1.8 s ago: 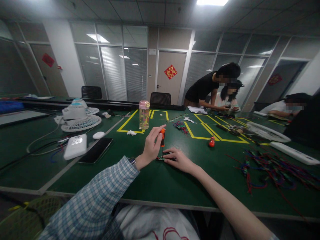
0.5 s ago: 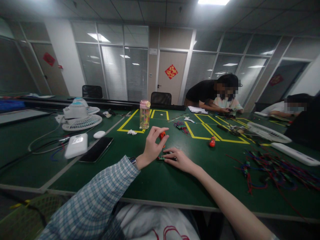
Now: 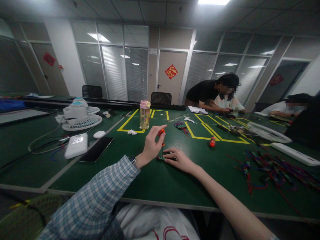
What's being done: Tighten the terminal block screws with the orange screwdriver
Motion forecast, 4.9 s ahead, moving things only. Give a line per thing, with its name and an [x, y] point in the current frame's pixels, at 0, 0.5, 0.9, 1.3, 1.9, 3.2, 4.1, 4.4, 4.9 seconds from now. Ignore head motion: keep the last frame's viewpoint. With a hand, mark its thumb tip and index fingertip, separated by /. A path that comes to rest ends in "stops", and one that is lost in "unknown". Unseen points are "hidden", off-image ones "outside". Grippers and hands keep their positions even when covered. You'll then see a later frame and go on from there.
orange screwdriver: [162, 140] [164, 139] [164, 140] [163, 139] [166, 141] [165, 142] [166, 147] [165, 145] [168, 142]
left hand: [163, 133]/[167, 127] [165, 135]/[169, 128] [163, 135]/[169, 128] [167, 136]/[169, 130] [173, 130]/[170, 130] [171, 132]/[168, 131] [173, 133]/[175, 135] [166, 135]/[170, 136] [179, 135]/[173, 135]

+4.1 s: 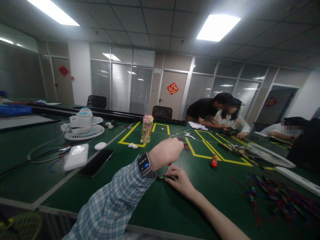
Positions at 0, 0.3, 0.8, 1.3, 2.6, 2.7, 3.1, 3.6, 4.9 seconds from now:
orange screwdriver: [169, 164] [167, 162] [171, 159] [167, 158] [170, 155] [171, 154] [172, 157] [172, 152] [169, 151]
small circuit board with terminal blocks and wires: [163, 177] [163, 177] [163, 176] [163, 176] [169, 178] [169, 177] [170, 177] [169, 177] [167, 177]
left hand: [176, 150]/[178, 152] [169, 151]/[173, 153] [181, 153]/[175, 152] [171, 145]/[176, 149] [176, 153]/[177, 151] [177, 153]/[177, 151] [176, 155]/[182, 151] [171, 150]/[178, 146] [170, 149]/[175, 144]

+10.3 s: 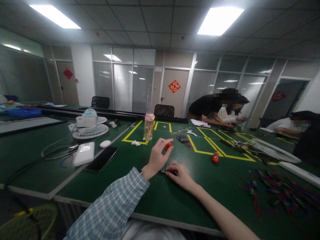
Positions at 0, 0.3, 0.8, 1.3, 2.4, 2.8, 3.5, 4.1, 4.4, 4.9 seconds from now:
left hand: [171, 147]/[173, 140] [169, 146]/[174, 140] [170, 148]/[177, 143] [168, 145]/[173, 139] [168, 144]/[172, 139] [169, 144]/[172, 139] [168, 144]/[172, 138] [169, 146]/[174, 140] [156, 140]/[157, 131] [135, 146]/[130, 142]
right hand: [167, 173]/[165, 173] [168, 173]/[165, 174] [168, 173]/[165, 174] [167, 173]/[165, 173] [168, 174]/[165, 173] [168, 173]/[165, 173] [167, 171]/[165, 170] [167, 151]/[168, 145] [168, 150]/[168, 138] [170, 149]/[169, 139]

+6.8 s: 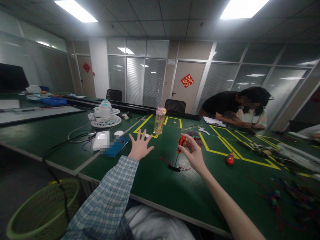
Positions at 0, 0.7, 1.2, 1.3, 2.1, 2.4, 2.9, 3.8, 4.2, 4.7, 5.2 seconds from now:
orange screwdriver: [180, 146] [179, 145] [180, 145] [180, 145] [179, 145] [180, 145] [180, 145] [181, 147] [183, 147] [188, 146] [189, 144]
left hand: [154, 145]/[152, 135] [173, 148]/[177, 136] [156, 145]/[156, 136] [145, 142]/[142, 136] [141, 141]/[136, 138] [160, 148]/[160, 138] [172, 141]/[174, 130] [183, 142]/[188, 141] [183, 143]/[190, 141] [190, 146]/[195, 144] [190, 144]/[197, 142]
right hand: [180, 146]/[181, 135] [177, 148]/[179, 135] [178, 149]/[180, 135] [178, 149]/[180, 135] [178, 149]/[180, 135] [178, 148]/[180, 135] [178, 149]/[180, 135] [175, 169]/[176, 168] stops

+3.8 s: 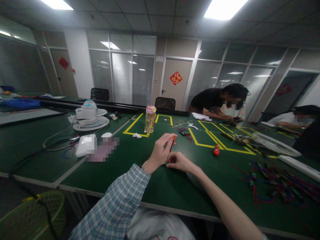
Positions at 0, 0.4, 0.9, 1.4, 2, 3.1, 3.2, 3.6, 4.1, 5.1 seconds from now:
orange screwdriver: [171, 145] [173, 145] [178, 143] [179, 141] [171, 142] [169, 142] stops
left hand: [173, 140]/[178, 138] [173, 141]/[180, 138] [180, 143]/[185, 140] [180, 141]/[186, 139] [171, 136]/[177, 134] [169, 135]/[173, 131] stops

